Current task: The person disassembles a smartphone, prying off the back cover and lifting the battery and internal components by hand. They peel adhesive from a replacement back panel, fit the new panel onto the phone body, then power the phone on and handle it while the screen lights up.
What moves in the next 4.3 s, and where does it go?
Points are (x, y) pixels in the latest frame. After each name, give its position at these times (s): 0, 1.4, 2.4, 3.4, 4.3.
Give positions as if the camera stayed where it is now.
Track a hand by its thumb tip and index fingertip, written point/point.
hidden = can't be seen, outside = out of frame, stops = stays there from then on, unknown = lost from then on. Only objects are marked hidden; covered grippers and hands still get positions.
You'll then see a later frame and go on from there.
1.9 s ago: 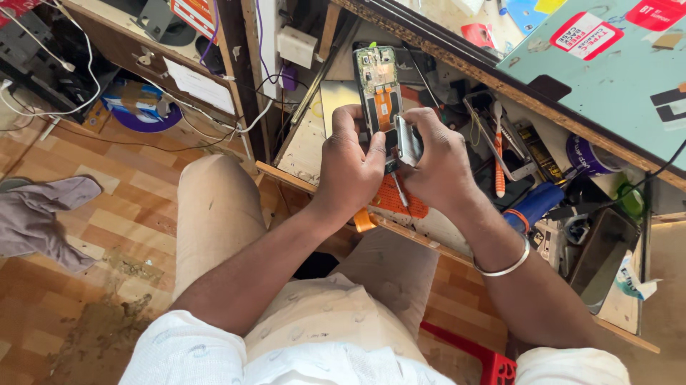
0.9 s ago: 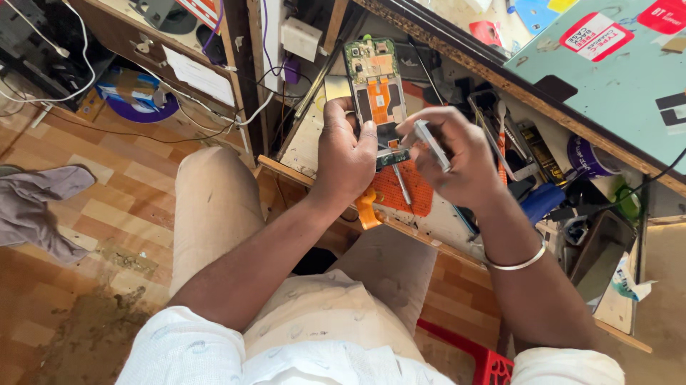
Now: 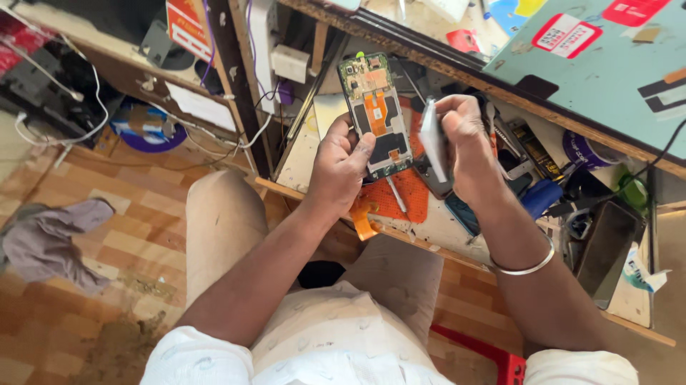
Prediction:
smartphone with open back and black printed screen film: (375, 115) (385, 117) (383, 122) (389, 136) (383, 145)
white phone battery: (433, 141) (393, 139) (388, 141) (392, 155) (389, 166)
left hand: (373, 137)/(376, 112) (367, 138)/(376, 119) (379, 147)/(380, 120) (383, 152)/(385, 133) (381, 138)/(377, 129)
right hand: (447, 114)/(438, 104) (412, 135)/(413, 122) (400, 147)/(408, 131) (413, 148)/(404, 132) (404, 138)/(398, 129)

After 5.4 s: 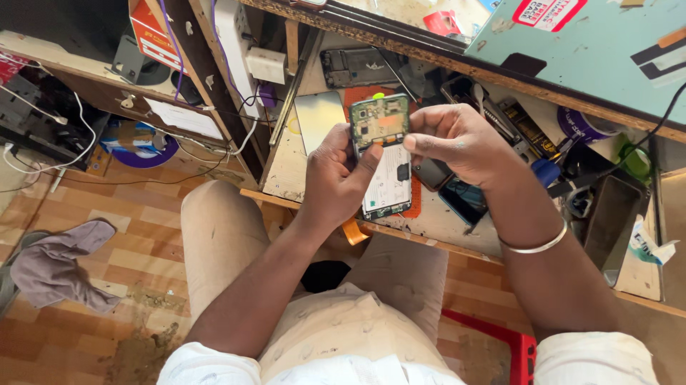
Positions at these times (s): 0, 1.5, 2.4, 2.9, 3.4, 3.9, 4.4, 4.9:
smartphone with open back and black printed screen film: (382, 154) (402, 148) (401, 147) (403, 145) (399, 148) stops
left hand: (380, 147)/(375, 139) (402, 184)/(395, 122) (410, 183)/(399, 120) (414, 183)/(404, 125) (410, 182)/(398, 120) (412, 186)/(404, 124) (409, 187)/(394, 120) (410, 188)/(400, 127)
right hand: (409, 143)/(398, 139) (425, 162)/(418, 135) (419, 168)/(405, 126) (423, 167)/(405, 118) (420, 167)/(414, 127) (419, 167)/(402, 122) stops

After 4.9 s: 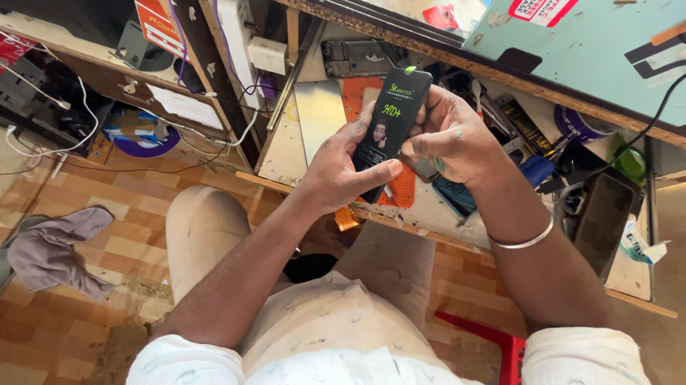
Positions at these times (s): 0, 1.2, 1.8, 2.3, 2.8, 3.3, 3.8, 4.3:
smartphone with open back and black printed screen film: (388, 130) (377, 121) (373, 105) (391, 83) (390, 82) (388, 95) (367, 122) (355, 135)
left hand: (397, 167)/(391, 111) (393, 158)/(367, 93) (360, 143)/(335, 83) (352, 132)/(363, 123) (363, 135)/(364, 130) (370, 148)/(369, 139) (363, 140)/(364, 121) (364, 148)/(351, 115)
right hand: (408, 148)/(398, 105) (407, 130)/(406, 107) (384, 135)/(381, 105) (414, 108)/(412, 85) (412, 107)/(411, 83) (404, 112)/(405, 93) (394, 107)/(400, 102) (448, 142)/(493, 112)

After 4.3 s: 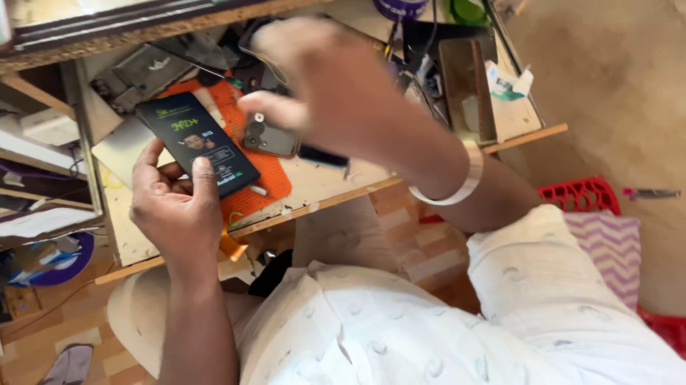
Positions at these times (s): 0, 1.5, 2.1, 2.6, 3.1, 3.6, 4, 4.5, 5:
smartphone with open back and black printed screen film: (197, 144) (201, 131) stops
left hand: (200, 160)/(163, 135) (240, 168)/(190, 160) (256, 155)/(210, 150) outside/(61, 153) outside outside (4, 319)/outside outside (2, 287)/outside
right hand: (253, 110)/(272, 51) (505, 126)/(515, 109) (519, 122)/(503, 99) (451, 168)/(452, 155) (275, 276)/(273, 258) (223, 261)/(228, 253) (193, 267)/(200, 262) (148, 298)/(151, 290) (69, 351)/outside

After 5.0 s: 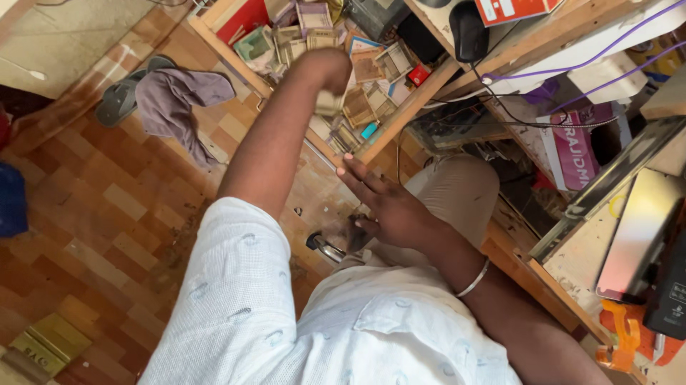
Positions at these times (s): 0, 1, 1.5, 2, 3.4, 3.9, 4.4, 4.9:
bunch of pale green banknotes: (328, 101) (342, 74) (363, 38) (370, 42) (371, 43) (367, 53) (363, 64) (384, 69)
left hand: (336, 91)/(343, 77) (368, 51)/(373, 54) (374, 28)/(376, 20) outside/(373, 0) (373, 5)/(372, 11) (379, 5)/(387, 5) (344, 34)/(338, 19) (316, 39)/(324, 21)
right hand: (358, 227)/(338, 166) (357, 71)/(365, 49) (377, 34)/(381, 26) (397, 30)/(392, 45) (389, 33)/(408, 28) (365, 59)/(366, 32) (363, 59)/(368, 45) (384, 73)/(364, 48)

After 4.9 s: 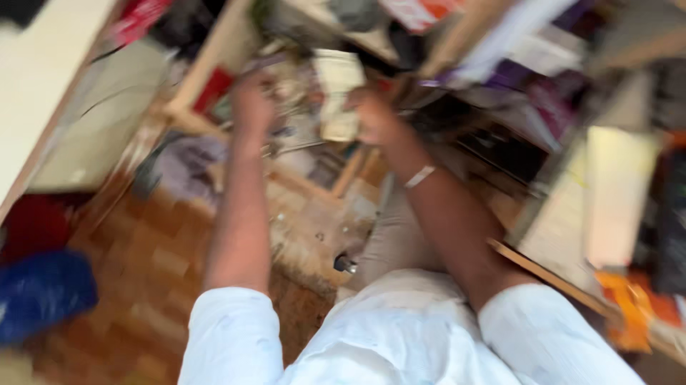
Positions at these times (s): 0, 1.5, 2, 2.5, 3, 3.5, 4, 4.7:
bunch of pale green banknotes: (339, 93) (336, 80) (340, 77) (334, 68) (345, 80) (336, 74) (333, 72) hidden
folded pale green banknote: hidden (289, 93) (264, 86) (337, 126) (340, 92) (332, 81) (330, 77) hidden
purple banknote: hidden hidden (273, 115) (273, 115) (273, 109) (273, 102) (311, 104) hidden
left hand: (273, 84)/(275, 67) (279, 84)/(271, 74) (253, 80)/(235, 59) (349, 132)/(338, 117) (283, 105)/(276, 106) (266, 89)/(265, 79) (293, 89)/(280, 65) (299, 125)/(264, 102)
right hand: (338, 97)/(316, 79) (311, 79)/(306, 76) (318, 72)/(312, 76) (323, 71)/(317, 84) (330, 67)/(319, 72) (313, 98)/(315, 81) (310, 103)/(308, 84) (300, 134)/(310, 94)

